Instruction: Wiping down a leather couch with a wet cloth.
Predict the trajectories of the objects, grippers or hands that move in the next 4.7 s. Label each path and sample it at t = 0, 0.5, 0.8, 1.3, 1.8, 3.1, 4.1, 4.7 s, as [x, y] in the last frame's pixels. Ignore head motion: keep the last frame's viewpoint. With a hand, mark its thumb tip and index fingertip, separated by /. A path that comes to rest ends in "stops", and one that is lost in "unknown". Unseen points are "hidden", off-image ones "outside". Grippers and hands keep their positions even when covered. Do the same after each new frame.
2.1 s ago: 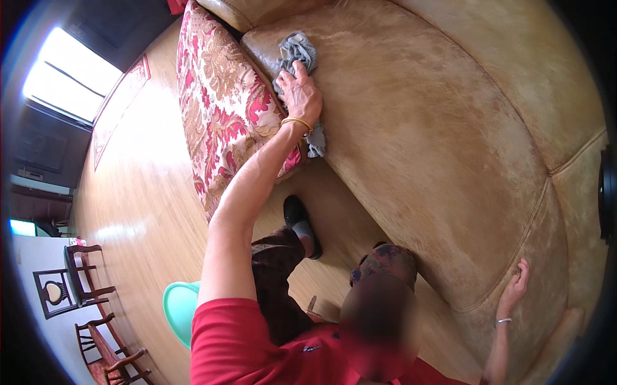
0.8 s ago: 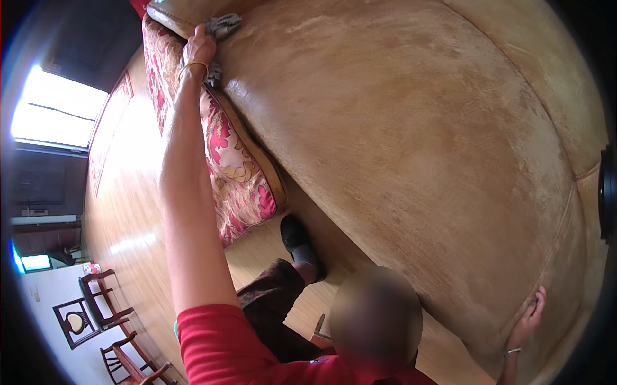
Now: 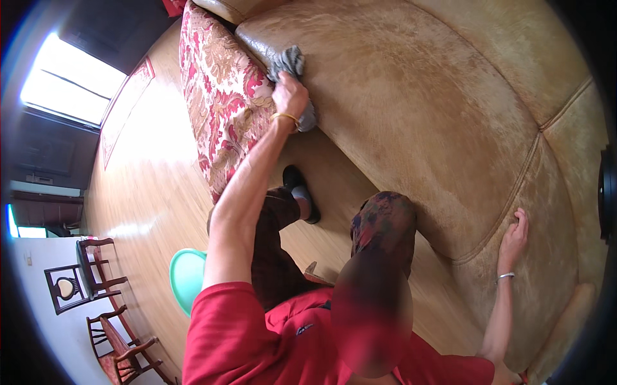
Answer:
gray cleaning cloth: [291, 75] [337, 162] [324, 149] [332, 129] [488, 150] [521, 112] [543, 151] [503, 100]
left hand: [294, 80]/[285, 77] [349, 166]/[338, 155] [321, 141]/[312, 130] [351, 128]/[341, 105] [440, 94]/[442, 79] [361, 69]/[349, 53] [356, 70]/[344, 55] [355, 71]/[343, 55]
right hand: [517, 225]/[519, 212] [517, 222]/[518, 210] [518, 224]/[518, 212] [515, 224]/[517, 214] [512, 222]/[515, 213] [505, 107]/[513, 102] [548, 176]/[544, 161] [482, 107]/[490, 107]

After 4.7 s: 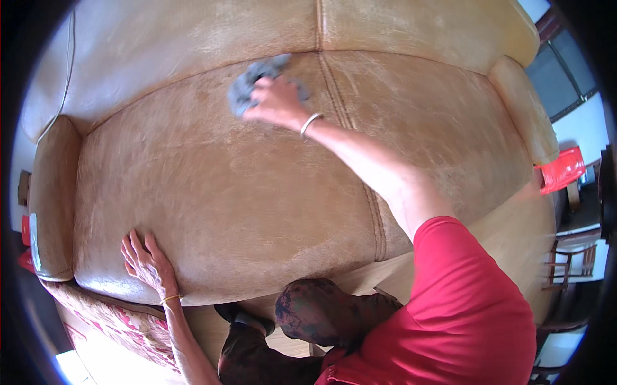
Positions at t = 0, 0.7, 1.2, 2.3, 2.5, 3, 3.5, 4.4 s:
gray cleaning cloth: [258, 83] [497, 138] [490, 156] [262, 124] [271, 172] [319, 227] [231, 250] [452, 173]
left hand: [148, 237]/[132, 233] [143, 235]/[129, 230] [144, 235]/[129, 231] [160, 224]/[146, 221] [154, 238]/[138, 236] [184, 234]/[152, 232] [184, 235]/[157, 224] [176, 238]/[149, 227]
right hand: [249, 117]/[258, 103] [490, 151]/[495, 149] [478, 163]/[485, 165] [246, 158]/[256, 145] [296, 206]/[301, 189] [331, 261]/[339, 256] [261, 290]/[258, 286] [489, 160]/[479, 161]

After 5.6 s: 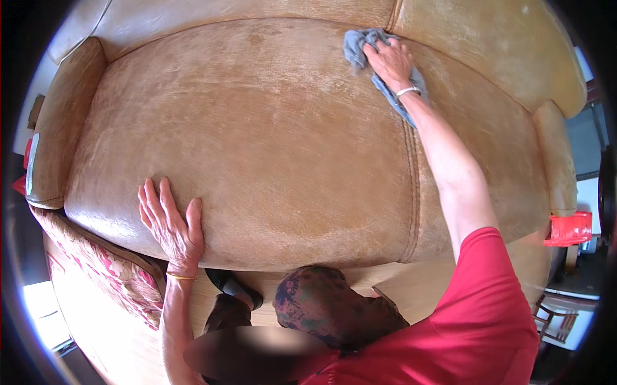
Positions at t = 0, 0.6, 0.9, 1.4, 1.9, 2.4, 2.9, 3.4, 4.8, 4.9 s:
gray cleaning cloth: [378, 64] [297, 139] [317, 137] [318, 136] [308, 138] [294, 142] [321, 134] [330, 141] [431, 81] [410, 72]
left hand: [190, 201]/[163, 179] [188, 201]/[162, 186] outside/[419, 371] outside unknown
right hand: [368, 49]/[376, 47] [303, 176]/[301, 147] [327, 169]/[327, 137] [317, 171]/[320, 142] [315, 169]/[317, 143] [295, 173]/[299, 148] [318, 166]/[323, 139] [326, 173]/[332, 146] [401, 54]/[409, 60] [371, 43]/[381, 47]

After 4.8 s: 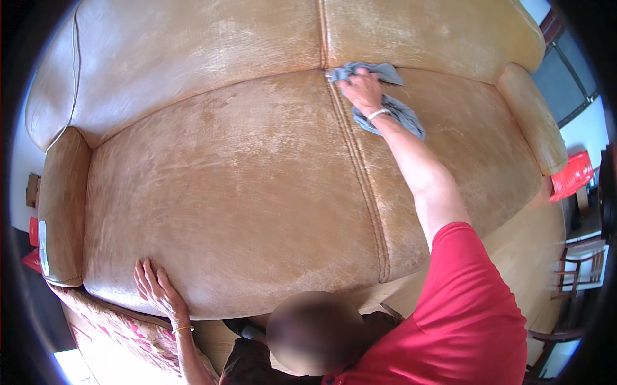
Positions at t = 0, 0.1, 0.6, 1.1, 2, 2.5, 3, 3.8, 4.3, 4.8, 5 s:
gray cleaning cloth: [380, 96] [357, 95] [272, 131] [282, 149] [304, 142] [310, 140] [308, 137] [310, 141] [296, 142] [306, 135] [307, 134]
right hand: [342, 82]/[353, 84] [311, 82]/[323, 81] [235, 163]/[245, 155] [331, 105]/[319, 95] [322, 105]/[323, 99] [342, 72]/[345, 79] [340, 84]/[341, 68] [334, 83]/[338, 68] [309, 101]/[295, 78] [313, 85]/[316, 88] [331, 54]/[336, 47]

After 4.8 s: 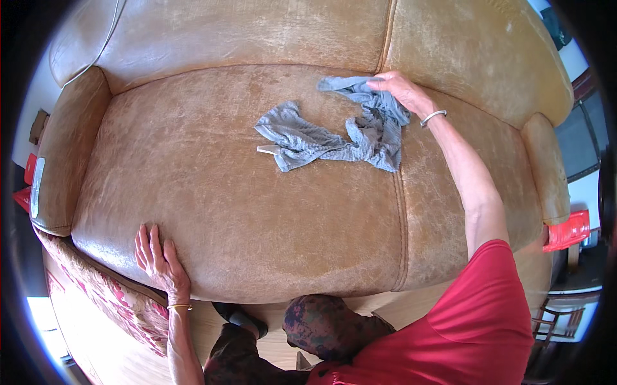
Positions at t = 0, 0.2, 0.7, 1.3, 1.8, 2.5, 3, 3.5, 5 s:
gray cleaning cloth: [347, 135] [348, 134] [346, 137] [346, 137] [344, 138] [290, 171] [339, 108] [350, 116] [289, 109]
left hand: [166, 244]/[153, 227] [166, 245]/[154, 228] [167, 243]/[154, 227] [166, 245]/[154, 228] [166, 244]/[154, 227] [175, 234]/[157, 224] [179, 232]/[161, 219] [176, 232]/[159, 219] [179, 241]/[164, 227]
right hand: [367, 89]/[367, 92] [389, 64]/[394, 59] [383, 93]/[381, 94] [375, 54]/[369, 46] [368, 87]/[378, 73] [37, 247]/[43, 152] [328, 68]/[327, 56] [386, 80]/[387, 74] [238, 74]/[235, 64]

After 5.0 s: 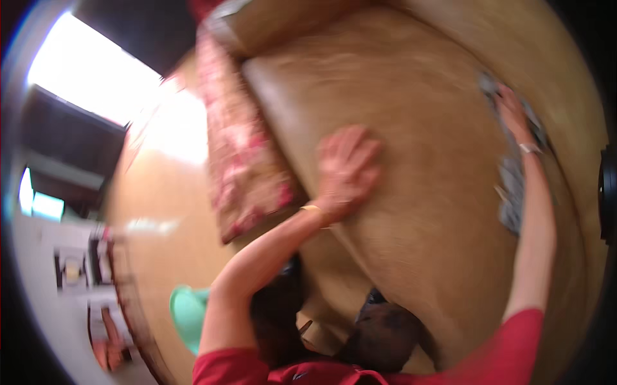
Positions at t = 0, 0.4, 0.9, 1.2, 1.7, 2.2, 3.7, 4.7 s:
gray cleaning cloth: [511, 164] [527, 223] [530, 215] [531, 178] [521, 191] [528, 222] [536, 225] [531, 224]
left hand: [375, 167]/[378, 145] [367, 160]/[369, 137] [363, 156]/[364, 131] [363, 163]/[366, 137] [354, 156]/[359, 132] [353, 155]/[357, 132] [361, 155]/[363, 133] [356, 155]/[360, 131]
right hand: [503, 98]/[504, 87] [558, 198]/[568, 187] [546, 167]/[557, 174] [498, 100]/[519, 101] [529, 151]/[534, 134] [564, 216]/[572, 210] [581, 246]/[580, 251] [583, 225]/[584, 224]

